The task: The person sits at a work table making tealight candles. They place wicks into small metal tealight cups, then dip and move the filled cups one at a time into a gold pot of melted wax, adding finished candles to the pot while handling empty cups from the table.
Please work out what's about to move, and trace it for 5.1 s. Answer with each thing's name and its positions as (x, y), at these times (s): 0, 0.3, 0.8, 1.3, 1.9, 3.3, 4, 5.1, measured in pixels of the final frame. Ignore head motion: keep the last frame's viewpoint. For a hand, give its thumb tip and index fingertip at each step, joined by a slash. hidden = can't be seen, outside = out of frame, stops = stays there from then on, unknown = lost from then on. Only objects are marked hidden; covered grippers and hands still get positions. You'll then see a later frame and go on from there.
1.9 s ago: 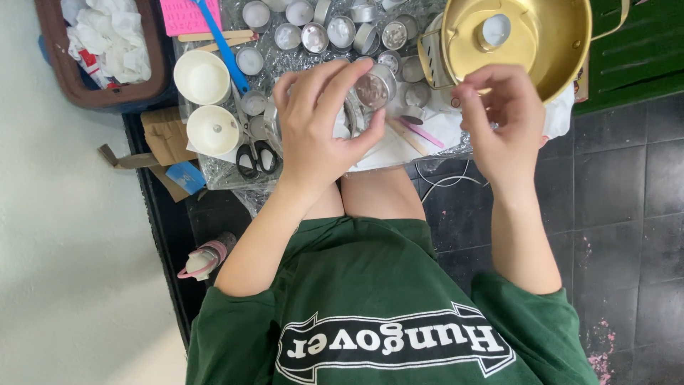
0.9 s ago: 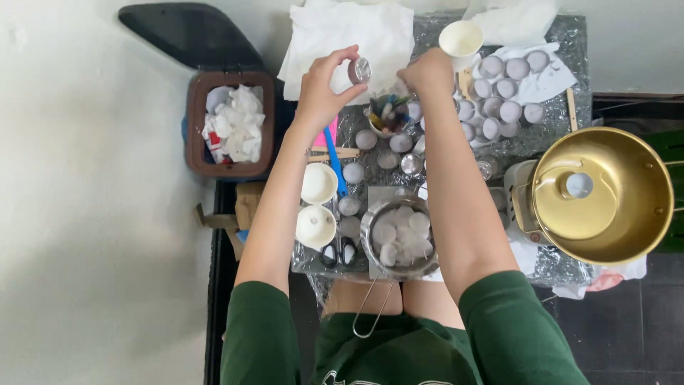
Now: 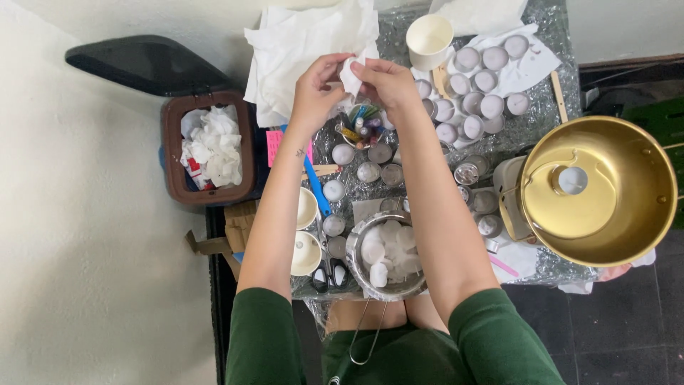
tealight candle in metal cup: (344, 73) (341, 76) (348, 76) (347, 81) (331, 74) (571, 167) (588, 195) (611, 204)
white tissue sheet: (326, 53) (315, 58) (313, 60) (310, 62) (323, 84) stops
left hand: (351, 87)/(349, 56) (345, 94)/(346, 62) (352, 95)/(346, 63) (356, 96)/(349, 63) (344, 87)/(332, 56) (347, 290)/(329, 263) (320, 231)/(311, 218) (510, 205)/(524, 201)
right hand: (357, 66)/(358, 65) (357, 67)/(354, 68) (378, 63)/(368, 68) (366, 65)/(357, 69) (385, 56)/(395, 50) (580, 171)/(586, 167) (586, 207)/(598, 198) (557, 302)/(564, 290)

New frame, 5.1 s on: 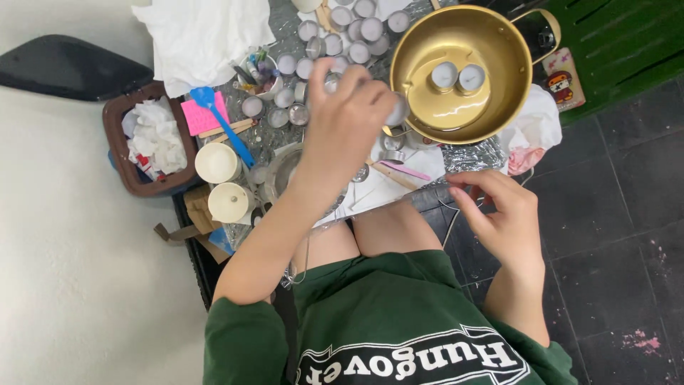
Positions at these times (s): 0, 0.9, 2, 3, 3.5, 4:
tealight candle in metal cup: (393, 109) (436, 116) stops
left hand: (379, 110)/(389, 101) (356, 93)/(365, 76) (283, 109)/(285, 107) (347, 197)/(358, 185) (358, 206)/(369, 191) (307, 171)/(307, 157)
right hand: (452, 189)/(453, 176) (447, 199)/(448, 186) (405, 217)/(402, 203) (389, 190)/(390, 179) (394, 195)/(395, 187) (422, 196)/(424, 196)

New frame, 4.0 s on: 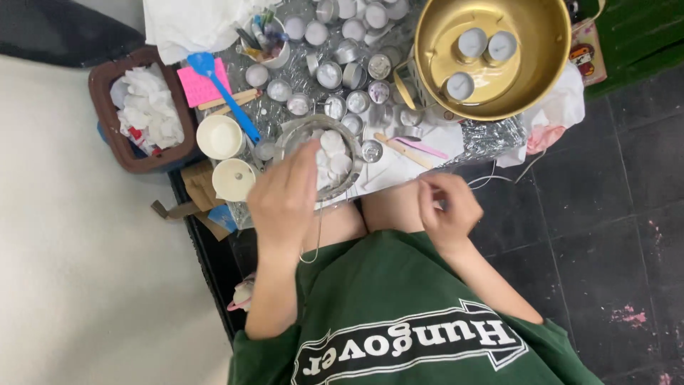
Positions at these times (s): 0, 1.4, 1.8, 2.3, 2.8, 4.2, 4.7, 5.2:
tealight candle in metal cup: hidden hidden hidden (323, 18) (455, 51) (486, 42) (457, 53) (429, 63)
left hand: (313, 152)/(313, 136) (312, 161)/(307, 148) (309, 74)/(313, 69) (300, 20)/(304, 24) (435, 49)/(438, 44) (449, 49)/(446, 55) (446, 27)/(442, 31) (388, 111)/(390, 84)
right hand: (431, 176)/(433, 175) (486, 83)/(492, 81) (454, 66)/(459, 59) (491, 48)/(496, 34) (451, 75)/(457, 28) (493, 51)/(491, 47) (493, 35)/(498, 36) (578, 67)/(589, 55)

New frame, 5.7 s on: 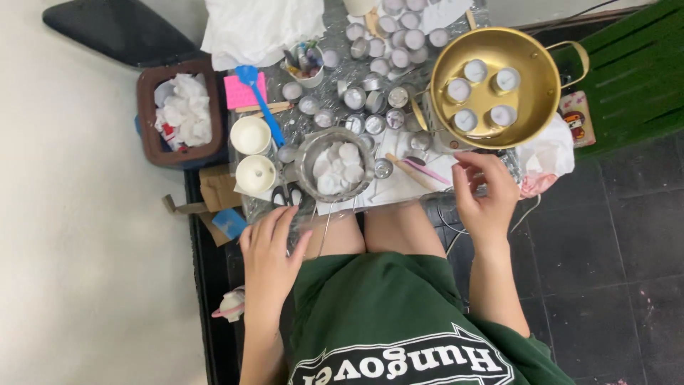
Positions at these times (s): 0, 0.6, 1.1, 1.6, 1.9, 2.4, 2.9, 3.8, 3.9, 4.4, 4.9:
tealight candle in metal cup: (465, 121) (465, 121) (465, 121) (465, 121) (465, 121) (465, 121) (468, 113) (474, 110) (475, 110) (487, 102) (491, 108)
small metal spatula: hidden hidden hidden hidden (348, 209) (492, 169) (511, 104) (502, 101) (502, 99) (497, 63) (533, 84)
left hand: (306, 234)/(290, 208) (325, 226)/(306, 201) (315, 227)/(304, 198) (316, 223)/(299, 192) (314, 223)/(298, 191) (326, 224)/(317, 200) (327, 224)/(313, 199) stops
right hand: (458, 163)/(463, 153) (393, 171)/(393, 158) (399, 167)/(398, 158) (367, 196)/(361, 191) (371, 196)/(365, 188) (522, 172)/(519, 167) (526, 99)/(533, 92) (505, 94)/(514, 90) (511, 90)/(520, 86) (507, 60)/(516, 55) (544, 78)/(551, 75)

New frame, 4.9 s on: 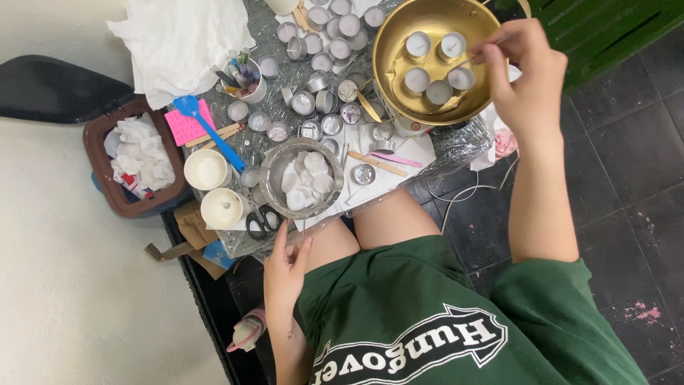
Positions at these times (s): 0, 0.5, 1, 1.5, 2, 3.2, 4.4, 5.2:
tealight candle in metal cup: (452, 45) (452, 45) (452, 45) (451, 46) (451, 67) hidden hidden (445, 71)
tealight candle in metal cup: (418, 44) (418, 44) (418, 45) (419, 66) stops
tealight candle in metal cup: (438, 92) (427, 101) stops
tealight candle in metal cup: (461, 78) (458, 90) (450, 93) stops
tealight candle in metal cup: (416, 80) (416, 80) (416, 80) (416, 80) (416, 80) (402, 86) stops
small metal spatula: (473, 59) (478, 69) (450, 31) (494, 26) (473, 49) (440, 60) (426, 70) (453, 63)
right hand: (483, 50)/(488, 46) (484, 64)/(490, 63) (448, 32)/(453, 27) (512, 15)/(514, 14) (486, 41)/(487, 40) (437, 58)/(440, 53) (422, 66)/(440, 62) (446, 67)/(449, 64)

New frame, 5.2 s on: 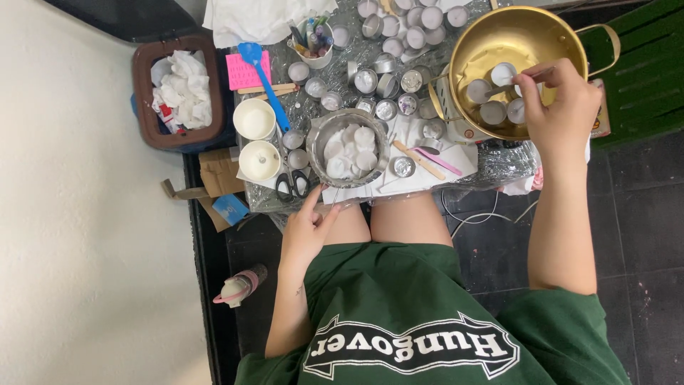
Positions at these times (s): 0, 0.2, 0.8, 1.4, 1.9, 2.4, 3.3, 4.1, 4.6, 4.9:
small metal spatula: (538, 77) (540, 76) (550, 113) (534, 171) (465, 174) (392, 164) (396, 159) (390, 158) (389, 147) (374, 138)
left hand: (337, 211)/(323, 184) (338, 210)/(323, 185) (338, 208)/(322, 183) (338, 207)/(323, 183) (340, 204)/(325, 182) (340, 209)/(327, 185) (343, 209)/(326, 184) (350, 210)/(332, 188) (371, 213)/(359, 208) (373, 212)/(360, 208)
right hand: (529, 79)/(533, 78) (533, 74)/(542, 76) (555, 108)/(558, 115) (528, 160)/(534, 165) (490, 168)/(494, 173) (405, 169)/(407, 166) (411, 167)/(403, 163) (396, 165)/(391, 164) (401, 131)/(394, 139) (385, 141)/(382, 147)

